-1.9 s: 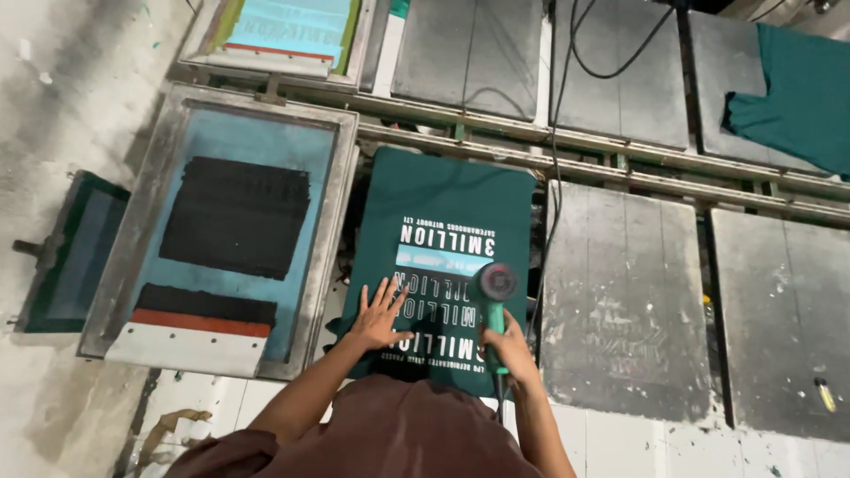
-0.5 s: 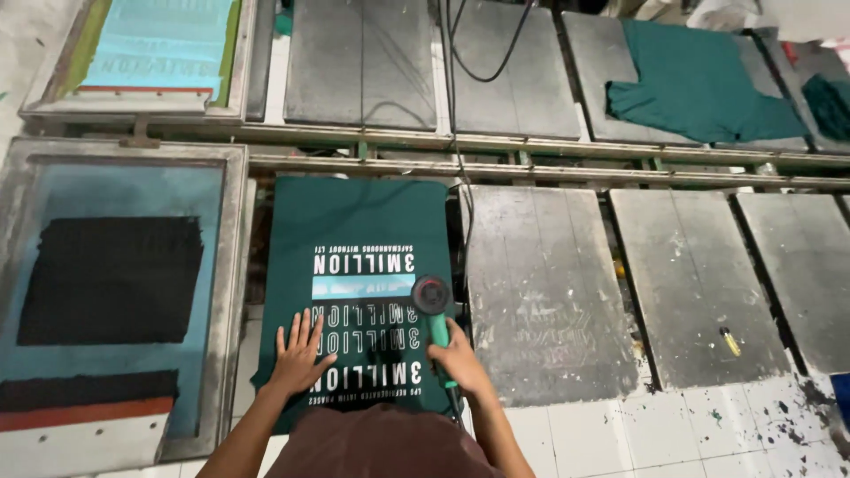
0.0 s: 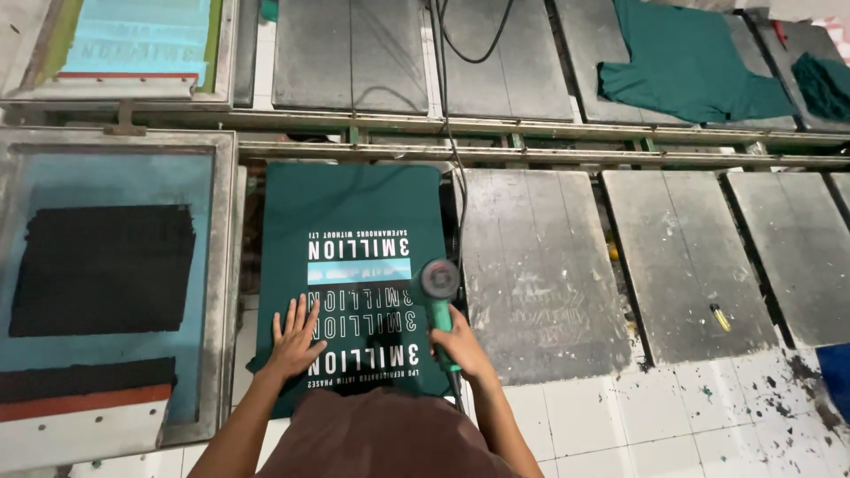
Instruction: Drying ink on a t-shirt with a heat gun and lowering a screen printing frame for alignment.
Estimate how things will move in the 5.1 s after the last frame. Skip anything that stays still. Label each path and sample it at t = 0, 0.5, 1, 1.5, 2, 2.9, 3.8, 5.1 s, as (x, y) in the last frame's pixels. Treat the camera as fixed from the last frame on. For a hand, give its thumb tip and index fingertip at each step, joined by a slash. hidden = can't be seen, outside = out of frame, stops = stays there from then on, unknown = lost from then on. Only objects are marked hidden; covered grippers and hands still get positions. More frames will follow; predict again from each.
green corded heat gun: (438, 295) (426, 311) (438, 278) (423, 272) (410, 278) (394, 303) (357, 294) (339, 252)
right hand: (430, 337)/(427, 314) (421, 353)/(420, 328) (434, 320)/(430, 297) (420, 312)/(423, 285) (406, 326)/(403, 302) (399, 359)/(392, 328) (370, 345)/(361, 315) (345, 297)/(338, 272)

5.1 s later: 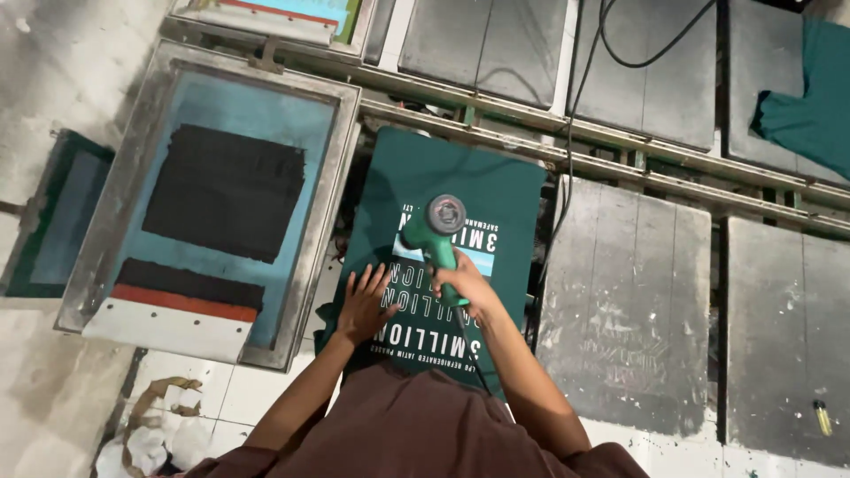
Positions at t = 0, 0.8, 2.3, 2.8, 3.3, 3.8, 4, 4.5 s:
green corded heat gun: (437, 235) (481, 249) (514, 237) (475, 274) (434, 278) (431, 307) (429, 324) (437, 312)
left hand: (402, 304)/(391, 268) (424, 268)/(410, 235) (419, 304)/(409, 264) (407, 314)/(392, 277) (393, 318)/(370, 283) (391, 323)/(369, 284) (387, 319)/(369, 283) (382, 320)/(385, 290)
right hand: (433, 281)/(430, 254) (469, 296)/(469, 272) (500, 282)/(501, 262) (469, 324)/(466, 296) (435, 329)/(430, 299) (434, 362)/(424, 321) (432, 377)/(431, 328) (432, 371)/(427, 338)

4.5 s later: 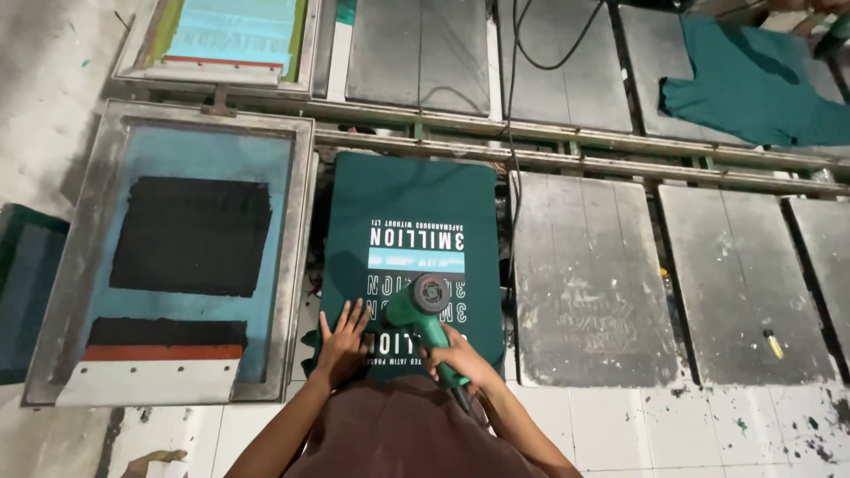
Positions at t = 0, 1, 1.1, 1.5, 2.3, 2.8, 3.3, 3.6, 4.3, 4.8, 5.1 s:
green corded heat gun: (424, 313) (425, 348) (426, 346) (433, 346) (425, 305) (447, 321) (453, 351) (468, 359) (474, 341) (477, 322) (479, 299)
left hand: (373, 340)/(371, 309) (378, 338)/(360, 294) (379, 339)/(360, 294) (377, 341)/(360, 295) (390, 343)/(389, 298) (396, 350)/(404, 307) (406, 347)/(401, 303) (403, 323)/(394, 285) (401, 324)/(392, 287) (403, 319)/(395, 284) (408, 312)/(400, 276)
right hand: (429, 369)/(419, 340) (428, 396)/(421, 355) (429, 395)/(420, 366) (432, 387)/(428, 352) (416, 350)/(412, 322) (442, 370)/(441, 338) (451, 402)/(447, 362) (466, 409)/(459, 377) (464, 389)/(465, 366) (467, 365)/(465, 340) (466, 344)/(463, 326)

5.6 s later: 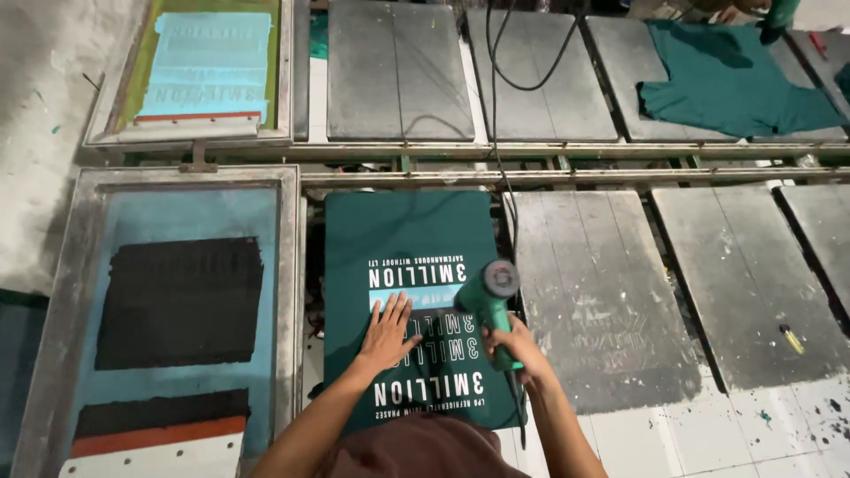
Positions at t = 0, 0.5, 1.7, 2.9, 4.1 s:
green corded heat gun: (491, 300) (482, 264) (409, 268) (421, 249) (480, 242)
left hand: (423, 334)/(411, 297) (412, 324)/(397, 289) (401, 341)/(384, 305) (422, 303)/(401, 273) (460, 331)/(434, 296)
right hand: (485, 341)/(481, 320) (476, 308)/(475, 288) (414, 314)/(409, 310) (420, 288)/(417, 271) (476, 280)/(471, 262)

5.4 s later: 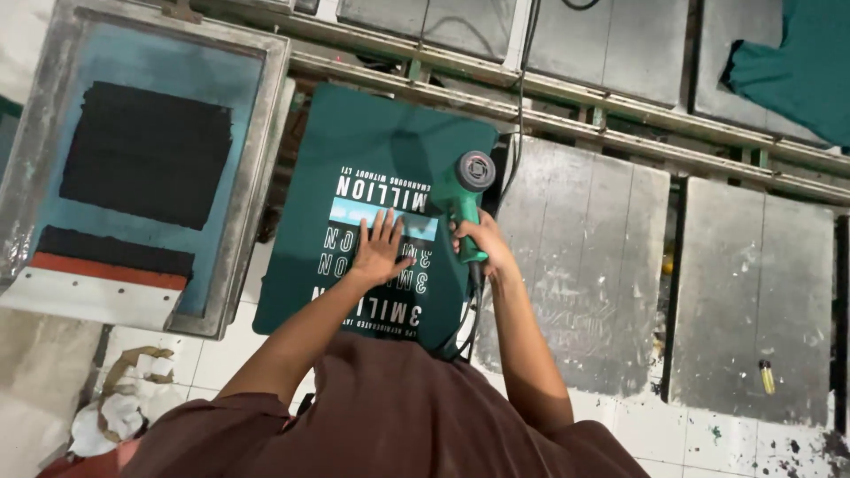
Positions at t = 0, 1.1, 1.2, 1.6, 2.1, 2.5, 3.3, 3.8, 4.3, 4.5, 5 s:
green corded heat gun: (467, 193) (450, 247) (446, 259) (438, 272) (388, 266) (346, 241) (398, 263) (436, 277) (423, 282) (397, 288) (378, 287)
left hand: (418, 258)/(401, 220) (384, 295)/(367, 258) (386, 295)/(374, 259) (385, 281)/(381, 244) (356, 278)/(342, 242) (357, 280)/(327, 247) (358, 282)/(324, 243) (358, 282)/(324, 242) (350, 275)/(325, 242) stops
right hand: (453, 234)/(450, 214) (450, 290)/(447, 260) (448, 297)/(445, 267) (434, 317)/(432, 282) (394, 311)/(389, 279) (355, 291)/(347, 257) (406, 312)/(398, 282) (431, 322)/(431, 287) (422, 325)/(422, 295) (400, 332)/(397, 297) (385, 336)/(378, 298)

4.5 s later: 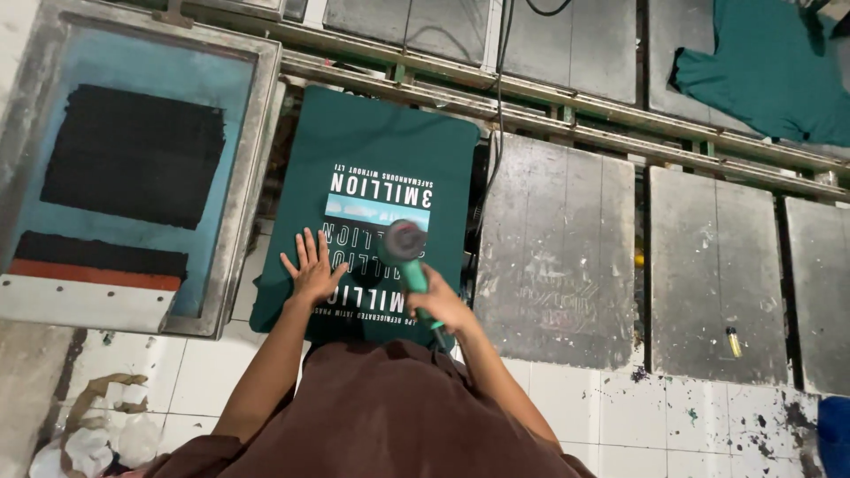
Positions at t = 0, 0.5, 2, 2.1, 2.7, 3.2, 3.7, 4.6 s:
green corded heat gun: (406, 258) (388, 257) (615, 236) stops
left hand: (348, 264)/(321, 232) (347, 262)/(324, 233) (397, 230)/(387, 198) (396, 230)/(387, 199) (390, 238)/(381, 206) stops
right hand: (409, 303)/(402, 272) (395, 307)/(385, 274) (595, 258)/(612, 257) (593, 259)/(607, 262) (469, 303)/(481, 279) (510, 310)/(513, 289) (525, 302)/(550, 291) (389, 243)/(401, 213)

